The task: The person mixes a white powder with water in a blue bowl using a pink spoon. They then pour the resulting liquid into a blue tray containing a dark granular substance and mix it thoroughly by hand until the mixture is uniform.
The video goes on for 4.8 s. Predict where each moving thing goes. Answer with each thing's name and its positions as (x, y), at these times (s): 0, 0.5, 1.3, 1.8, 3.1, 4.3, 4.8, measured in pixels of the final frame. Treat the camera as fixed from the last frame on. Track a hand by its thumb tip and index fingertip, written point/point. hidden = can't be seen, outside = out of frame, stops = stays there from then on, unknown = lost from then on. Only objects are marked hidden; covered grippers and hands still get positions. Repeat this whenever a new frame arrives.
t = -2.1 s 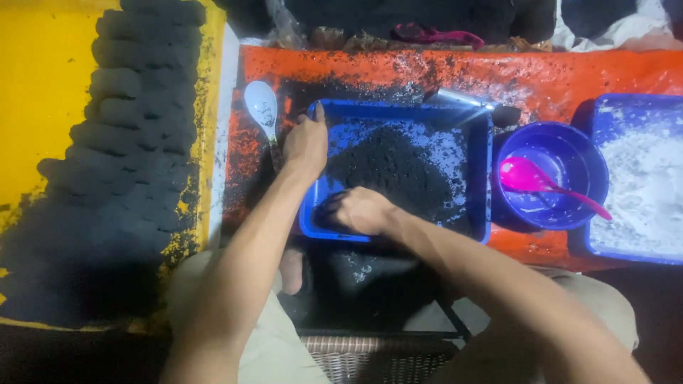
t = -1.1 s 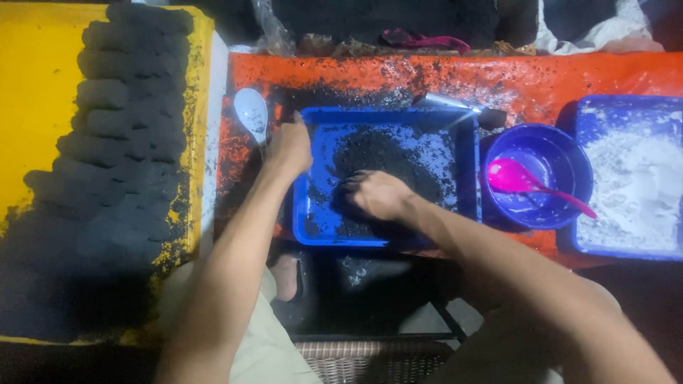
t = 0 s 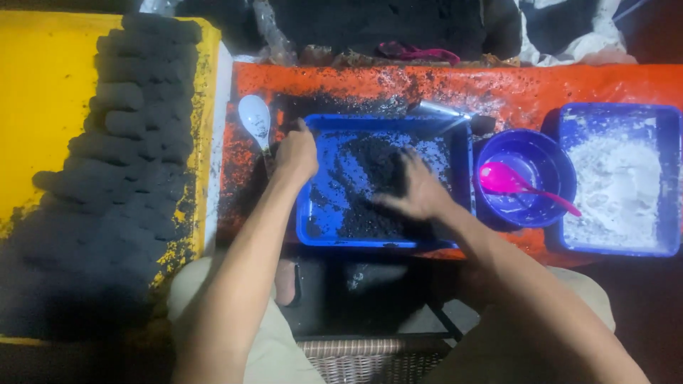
dark granular mixture: (382, 186) (377, 189) (385, 191) (383, 189) (385, 189) (407, 190) (407, 185)
left hand: (306, 165)/(299, 135) (302, 163)/(297, 126) (381, 224)/(385, 166) (364, 200)/(377, 172) (373, 203)/(381, 165) (371, 164)/(383, 156) (392, 158)/(405, 134)
right hand: (375, 203)/(398, 155) (382, 211)/(375, 198) (399, 229)/(401, 171) (397, 194)/(390, 171) (375, 217)/(385, 170) (432, 160)/(438, 143) (442, 148)/(440, 127)

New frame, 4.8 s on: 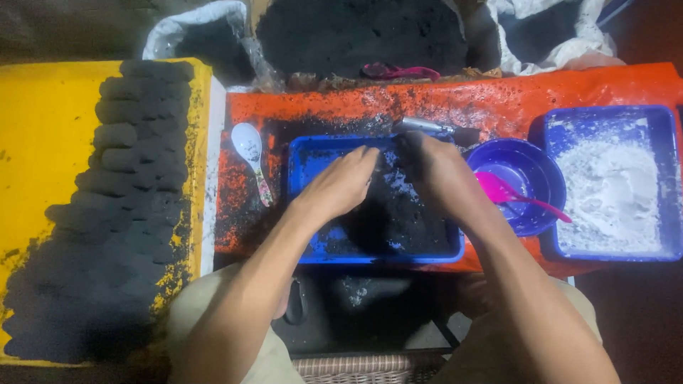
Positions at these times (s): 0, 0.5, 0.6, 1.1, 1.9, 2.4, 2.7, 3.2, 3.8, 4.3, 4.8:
left hand: (362, 178)/(374, 154) (368, 148)/(356, 173) (371, 151)/(362, 170) (364, 148)/(356, 170) (373, 146)/(361, 165) (352, 154)/(367, 142) (370, 150)/(360, 157) (349, 154)/(363, 130) (367, 143)/(346, 165) (354, 161)/(360, 139) (353, 162)/(357, 158)
right hand: (404, 167)/(399, 147) (398, 141)/(398, 142) (405, 148)/(398, 136) (412, 150)/(412, 139) (413, 134)/(412, 140) (410, 142)/(406, 128) (406, 133)/(404, 133) (396, 144)/(388, 138) (396, 144)/(403, 151) (383, 147)/(387, 149) (395, 162)/(394, 163)

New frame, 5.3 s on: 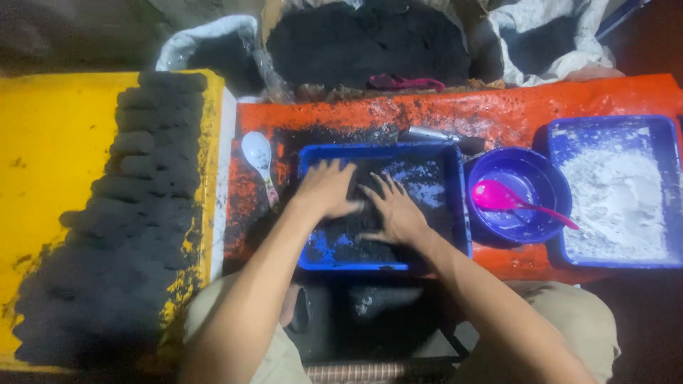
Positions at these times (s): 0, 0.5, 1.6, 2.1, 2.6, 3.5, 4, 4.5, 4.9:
dark granular mixture: (369, 209) (385, 208) (387, 206) stops
left hand: (361, 207)/(353, 169) (389, 256)/(378, 200) (363, 177)/(371, 166) (352, 168)/(364, 139) (367, 168)/(372, 141) (355, 170)/(370, 135) (367, 149)/(354, 171) (365, 148)/(368, 151) (366, 157)/(372, 134)
right hand: (362, 243)/(363, 189) (394, 191)/(392, 180) (410, 160)/(410, 148) (409, 153)/(405, 131) (407, 151)/(408, 145) (405, 165)/(401, 144) (407, 141)/(409, 145) (407, 157)/(405, 149) (412, 148)/(411, 138)

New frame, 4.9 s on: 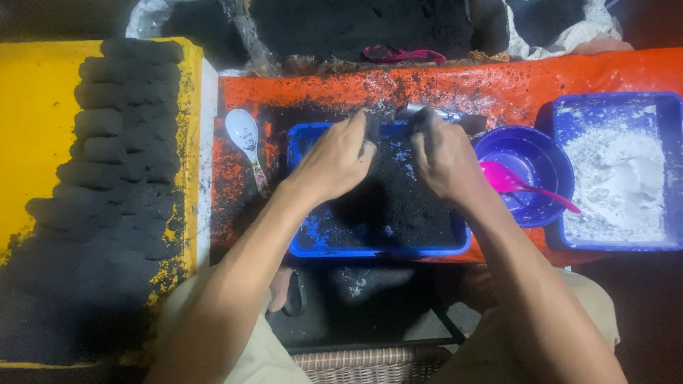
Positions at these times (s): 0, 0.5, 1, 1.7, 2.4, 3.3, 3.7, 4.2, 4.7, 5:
left hand: (361, 145)/(368, 118) (363, 136)/(357, 150) (343, 152)/(370, 129) (346, 151)/(364, 144) (356, 176)/(359, 150) (362, 217)/(373, 176) (352, 241)/(360, 176) (365, 227)/(371, 165) (368, 210)/(369, 169) (359, 209)/(365, 173)
right hand: (412, 134)/(411, 122) (410, 122)/(410, 130) (411, 142)/(404, 135) (406, 145)/(404, 144) (420, 192)/(410, 158) (383, 211)/(375, 178) (396, 246)/(398, 173) (371, 217)/(375, 164) (383, 211)/(375, 172) (383, 208)/(377, 175)

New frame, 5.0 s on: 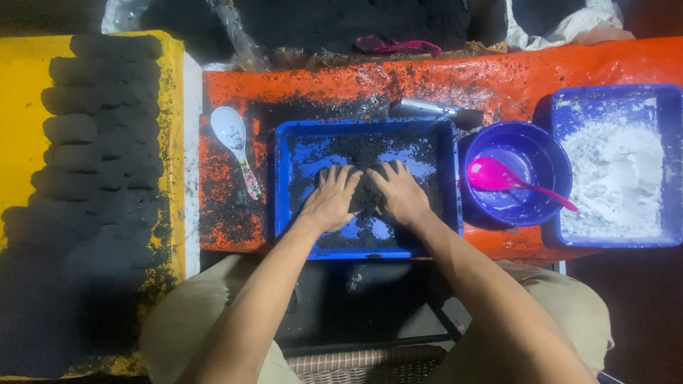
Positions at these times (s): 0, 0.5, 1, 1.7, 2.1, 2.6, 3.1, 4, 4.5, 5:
left hand: (353, 210)/(358, 173) (353, 212)/(358, 175) (348, 195)/(355, 169) (339, 164)/(352, 146) (349, 157)/(360, 145) (340, 152)/(353, 142) (345, 154)/(348, 154) (341, 156)/(352, 147) (354, 143)/(350, 149) (343, 147)/(345, 151)
right hand: (377, 207)/(370, 174) (377, 208)/(369, 176) (378, 193)/(364, 161) (400, 172)/(390, 138) (397, 155)/(396, 142) (394, 146)/(395, 140) (393, 142)/(388, 129) (405, 150)/(397, 135) (395, 143)/(395, 134) (400, 146)/(396, 131)

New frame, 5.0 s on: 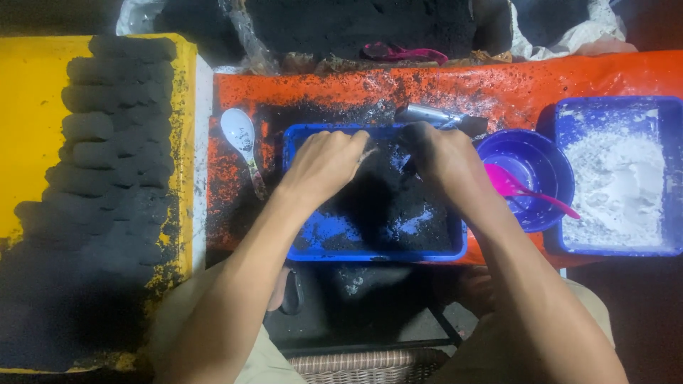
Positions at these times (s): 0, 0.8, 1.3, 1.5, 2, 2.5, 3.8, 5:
left hand: (353, 150)/(354, 154) (355, 160)/(353, 156) (379, 224)/(361, 154) (386, 220)/(370, 154) (356, 207)/(369, 177) (358, 197)/(358, 176) (357, 149)/(363, 139) (349, 162)/(360, 133)
right hand: (408, 151)/(404, 136) (405, 142)/(409, 146) (412, 154)/(409, 150) (410, 187)/(427, 181) (373, 211)/(371, 164) (395, 205)/(385, 169) (414, 156)/(403, 130) (406, 166)/(398, 144)

